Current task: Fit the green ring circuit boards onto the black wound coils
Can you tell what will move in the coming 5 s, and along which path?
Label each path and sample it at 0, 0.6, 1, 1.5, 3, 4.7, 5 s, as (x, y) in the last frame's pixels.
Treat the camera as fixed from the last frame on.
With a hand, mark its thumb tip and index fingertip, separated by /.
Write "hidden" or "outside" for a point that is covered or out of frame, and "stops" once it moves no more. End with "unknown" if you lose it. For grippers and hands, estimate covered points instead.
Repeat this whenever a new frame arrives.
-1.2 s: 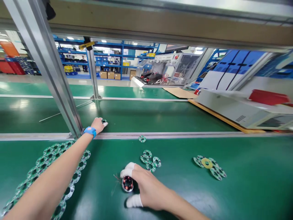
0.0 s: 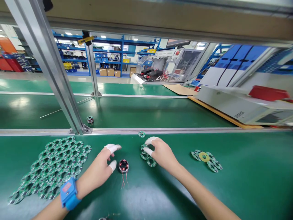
black wound coil: (123, 166) (123, 166) (123, 166) (123, 166) (122, 164) (100, 120) (84, 122)
green ring circuit board: (145, 149) (135, 152) (123, 163) (123, 164) (122, 162) (100, 118) (84, 120)
left hand: (115, 162)/(122, 148) (129, 176)/(124, 159) (127, 168)/(120, 168) (128, 168)/(120, 168) (126, 170)/(121, 167) (108, 116)/(108, 115) (114, 167)/(124, 149)
right hand: (145, 149)/(144, 146) (134, 157)/(134, 151) (125, 169)/(123, 161) (124, 170)/(123, 161) (125, 173)/(121, 160) outside/(125, 219) (129, 174)/(123, 164)

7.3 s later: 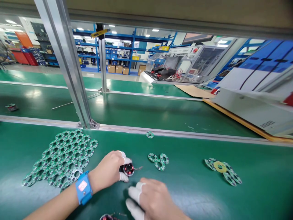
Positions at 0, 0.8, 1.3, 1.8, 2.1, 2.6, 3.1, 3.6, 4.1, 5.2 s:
green ring circuit board: (152, 157) (152, 157) (152, 157) (152, 157) (152, 157) (152, 157) (152, 157) (152, 157) (152, 157) (144, 165)
left hand: (130, 183)/(129, 168) (130, 183)/(131, 169) (129, 184)/(130, 170) (130, 183)/(130, 171) (129, 184)/(130, 171) (129, 184)/(130, 171) (129, 185)/(130, 173) (130, 185)/(129, 173) (129, 176)/(130, 163) (134, 180)/(128, 165)
right hand: (130, 192)/(133, 197) (140, 166)/(138, 171) (137, 166)/(135, 169) (138, 168)/(136, 174) (140, 166)/(137, 168) (138, 174)/(135, 179) (138, 171)/(138, 175) (142, 172)/(140, 177) (131, 188)/(132, 197) (147, 172)/(142, 162)

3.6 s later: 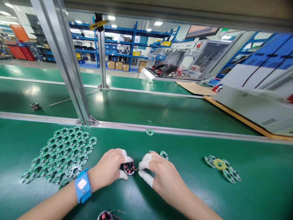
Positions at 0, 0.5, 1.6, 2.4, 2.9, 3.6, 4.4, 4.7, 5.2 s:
green ring circuit board: (152, 154) (152, 154) (144, 162) (138, 155) (137, 159) (132, 162) stops
left hand: (130, 181)/(129, 170) (129, 173)/(130, 161) (134, 178)/(128, 162) (134, 154)/(132, 166) (135, 176)/(127, 164) (138, 169)/(126, 165) (138, 168)/(126, 165) (137, 167)/(127, 165) (133, 171)/(127, 166)
right hand: (142, 170)/(140, 174) (131, 185)/(132, 194) (146, 169)/(142, 159) (138, 156)/(138, 152) (136, 163)/(135, 159) (132, 164)/(131, 156) (131, 164)/(131, 157) (132, 164)/(131, 157) (131, 169)/(129, 161)

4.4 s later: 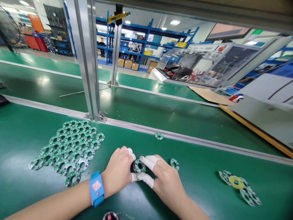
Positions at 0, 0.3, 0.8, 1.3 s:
left hand: (145, 172)/(133, 167) (144, 171)/(133, 167) (139, 173)/(133, 167) (148, 185)/(141, 165)
right hand: (140, 167)/(139, 159) (140, 167)/(139, 159) (138, 172)/(136, 163) (146, 161)/(144, 166)

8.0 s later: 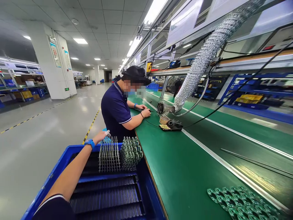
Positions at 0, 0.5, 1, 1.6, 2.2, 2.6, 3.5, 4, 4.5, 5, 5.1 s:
left hand: (110, 132)/(110, 132) (164, 170)/(166, 168) unknown

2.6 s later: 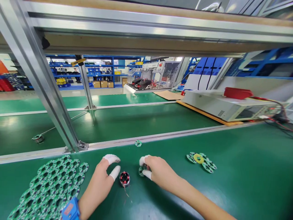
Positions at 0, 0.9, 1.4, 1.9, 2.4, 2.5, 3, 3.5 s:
green ring circuit board: (143, 170) (126, 177) (125, 178) (124, 177) (126, 178) stops
left hand: (118, 168)/(121, 161) (126, 181)/(122, 178) (127, 179)/(121, 178) (126, 181)/(121, 180) stops
right hand: (145, 172)/(141, 171) (127, 186)/(123, 179) (122, 186)/(121, 173) (122, 185)/(122, 173) (125, 184)/(124, 181) (125, 183)/(125, 182) (124, 183)/(125, 181) (125, 186)/(122, 175)

